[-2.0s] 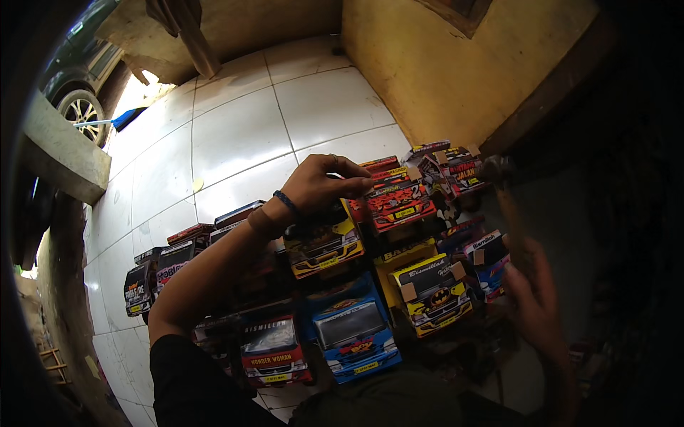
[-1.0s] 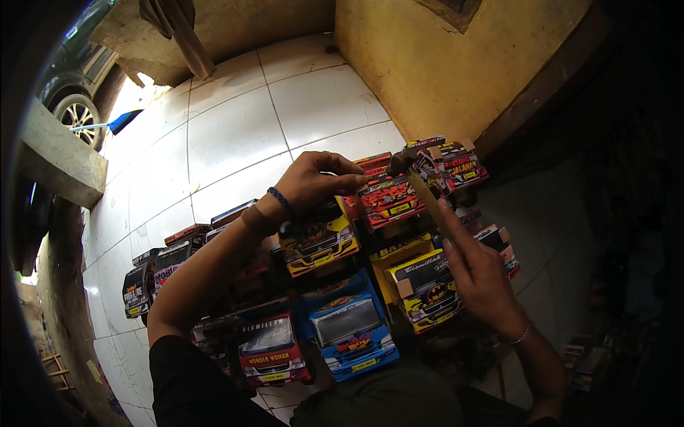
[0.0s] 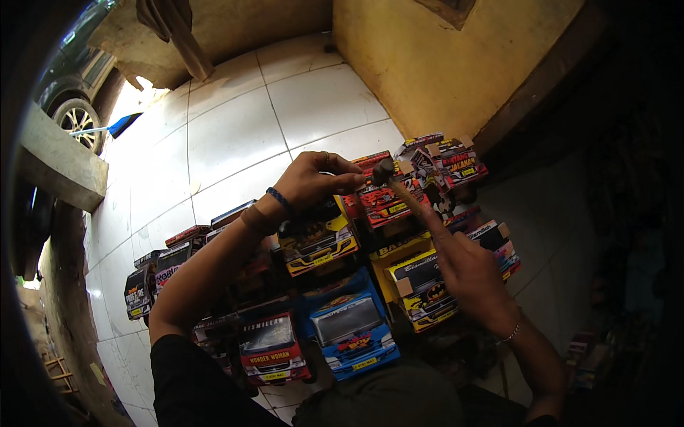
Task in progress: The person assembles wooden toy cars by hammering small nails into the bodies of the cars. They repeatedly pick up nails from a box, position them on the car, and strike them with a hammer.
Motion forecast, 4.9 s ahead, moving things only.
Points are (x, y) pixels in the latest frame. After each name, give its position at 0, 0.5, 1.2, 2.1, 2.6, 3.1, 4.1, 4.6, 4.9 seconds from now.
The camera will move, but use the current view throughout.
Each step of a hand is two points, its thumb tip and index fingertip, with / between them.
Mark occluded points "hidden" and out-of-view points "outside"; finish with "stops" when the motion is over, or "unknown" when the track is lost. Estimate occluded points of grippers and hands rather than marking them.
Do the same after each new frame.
hammer with wooden handle: (410, 201) (440, 187) hidden (460, 397) (460, 397) (498, 392) (575, 366) (594, 347) (586, 330)
small square wooden piece: hidden hidden hidden hidden hidden (474, 386) (381, 313) stops
left hand: (359, 179)/(358, 177) (357, 180)/(354, 178) (319, 161)/(325, 152) (304, 121)/(293, 104) (406, 359)/(410, 323) (476, 386)/(467, 368) (380, 311)/(384, 302) stops
right hand: (443, 251)/(429, 207) (464, 233)/(467, 186) (526, 336)/(506, 354) (419, 384)/(418, 385) (451, 387)/(454, 385) (483, 385)/(472, 380) (613, 306)/(610, 288) (588, 358)/(585, 337) (562, 369)/(555, 347)

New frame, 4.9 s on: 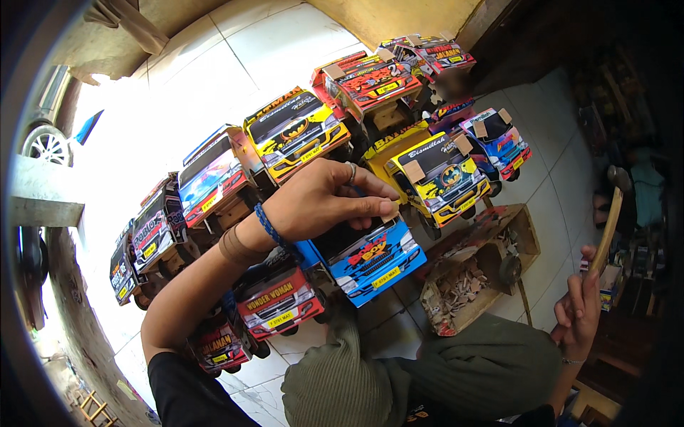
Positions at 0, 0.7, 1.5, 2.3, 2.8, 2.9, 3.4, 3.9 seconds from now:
hammer with wooden handle: (607, 235) (494, 230) (446, 246) (440, 251) (427, 250) (434, 249) (427, 256) (457, 246)
right hand: (599, 270)/(585, 247) (505, 281)/(504, 238) (484, 279)/(467, 233) (480, 276)/(460, 242) (479, 277)/(451, 245) (480, 276)/(457, 242) (480, 277)/(458, 249) (479, 273)/(468, 235)

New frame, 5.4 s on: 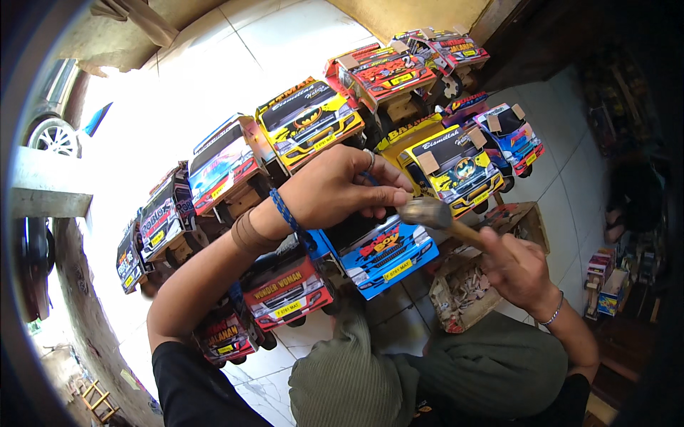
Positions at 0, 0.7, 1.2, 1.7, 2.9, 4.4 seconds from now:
hammer with wooden handle: (464, 232) (466, 235) (615, 249) (555, 243) (543, 245) (590, 260)
small square wooden piece: (407, 199) (406, 200) (388, 205) (358, 191) hidden (402, 200)
small square wooden piece: hidden hidden hidden hidden (532, 243) (335, 240)
left hand: (407, 196)/(407, 191) (407, 197)/(407, 190) (392, 196)/(395, 182) (366, 197)/(369, 172) (338, 154)/(337, 156) (330, 235)/(327, 229)
right hand: (482, 270)/(475, 229) (474, 274)/(468, 233) (581, 255)/(587, 226) (548, 238)/(550, 241) (536, 241)/(532, 244) (616, 175)/(597, 158)

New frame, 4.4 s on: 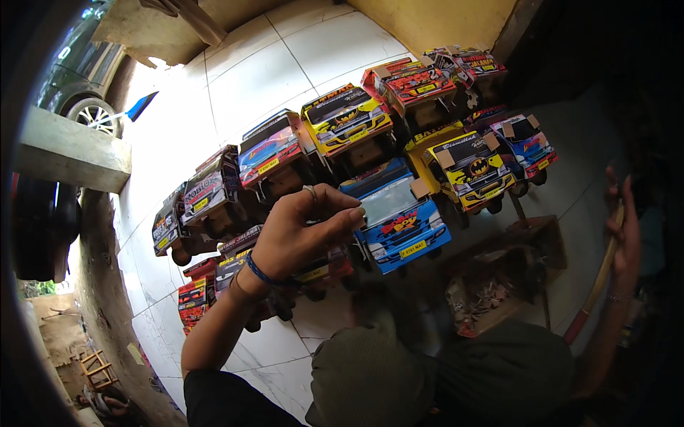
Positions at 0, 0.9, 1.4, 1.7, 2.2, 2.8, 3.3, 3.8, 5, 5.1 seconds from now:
hammer with wooden handle: (603, 272) (590, 217) (484, 218) (445, 229) (445, 228) (445, 230) (472, 226) (446, 227) (592, 272) (587, 271)
left hand: (357, 214)/(355, 211) (361, 214)/(361, 210) (363, 219)/(362, 210) (362, 218)/(363, 209) (364, 217)/(363, 213) (364, 216)/(363, 211) (363, 219)/(362, 213) (365, 223)/(364, 208) (534, 283)/(538, 278) (530, 280)/(536, 276)
right hand: (628, 184)/(610, 168) (593, 252)/(580, 218) (508, 260)/(500, 213) (492, 264)/(465, 224) (499, 258)/(472, 225) (501, 260)/(474, 226) (503, 257)/(480, 224) (462, 271)/(461, 219) (583, 294)/(586, 285) (578, 297)/(583, 288)

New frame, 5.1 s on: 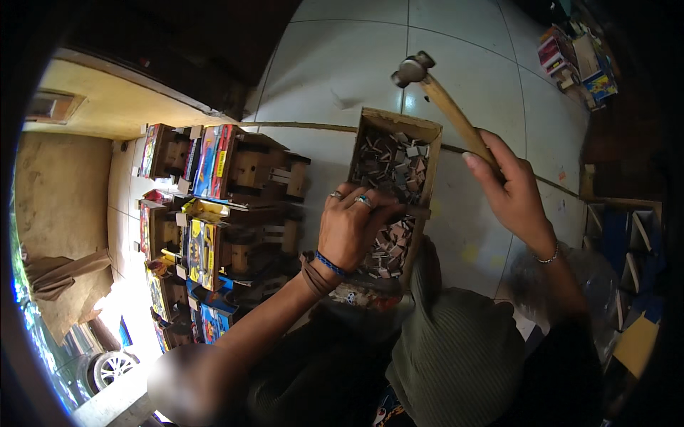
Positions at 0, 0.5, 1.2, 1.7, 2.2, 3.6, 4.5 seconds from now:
hammer with wooden handle: (454, 115) (453, 210) (463, 208) (454, 210) (478, 199) (456, 213) (470, 199)
right hand: (471, 161)/(471, 138) (480, 241)/(468, 205) (485, 242)/(477, 203) (488, 243)/(478, 201) (493, 240)/(488, 196) (484, 245)/(479, 209) (486, 242)/(479, 200)

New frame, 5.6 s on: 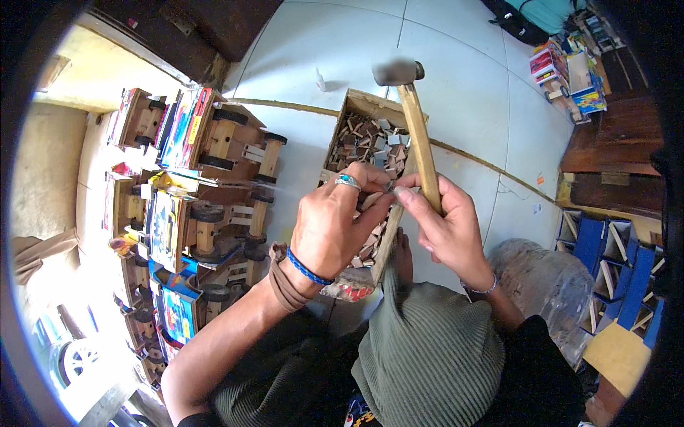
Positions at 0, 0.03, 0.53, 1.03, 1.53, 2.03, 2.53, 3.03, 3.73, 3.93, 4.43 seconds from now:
hammer with wooden handle: (418, 137) (414, 137) (420, 137) (407, 145) (402, 156) (413, 188) (431, 217) (437, 224) (444, 224) (422, 217) (426, 216)
small square wooden piece: (383, 193) (382, 194) (375, 202) (364, 214) hidden hidden hidden hidden hidden hidden hidden
small metal nail: (391, 189) (391, 190) (393, 199) (380, 198) (380, 209) (357, 214) (355, 209) hidden hidden hidden hidden
left hand: (389, 200)/(380, 176) (389, 201)/(380, 176) (388, 220)/(382, 198) (376, 220)/(368, 208) (369, 229)/(359, 219) (358, 220)/(346, 215) (360, 213)/(340, 195) (371, 218)/(353, 167) (371, 215)/(361, 161) stops
right hand: (407, 192)/(403, 191) (402, 191)/(398, 191) (404, 186)/(402, 196) (403, 188)/(387, 199) (399, 202)/(387, 210) (413, 225)/(411, 226) (443, 243)/(439, 219) (447, 255)/(445, 224) (452, 250)/(449, 222) (444, 252)/(434, 221) (452, 252)/(442, 219)

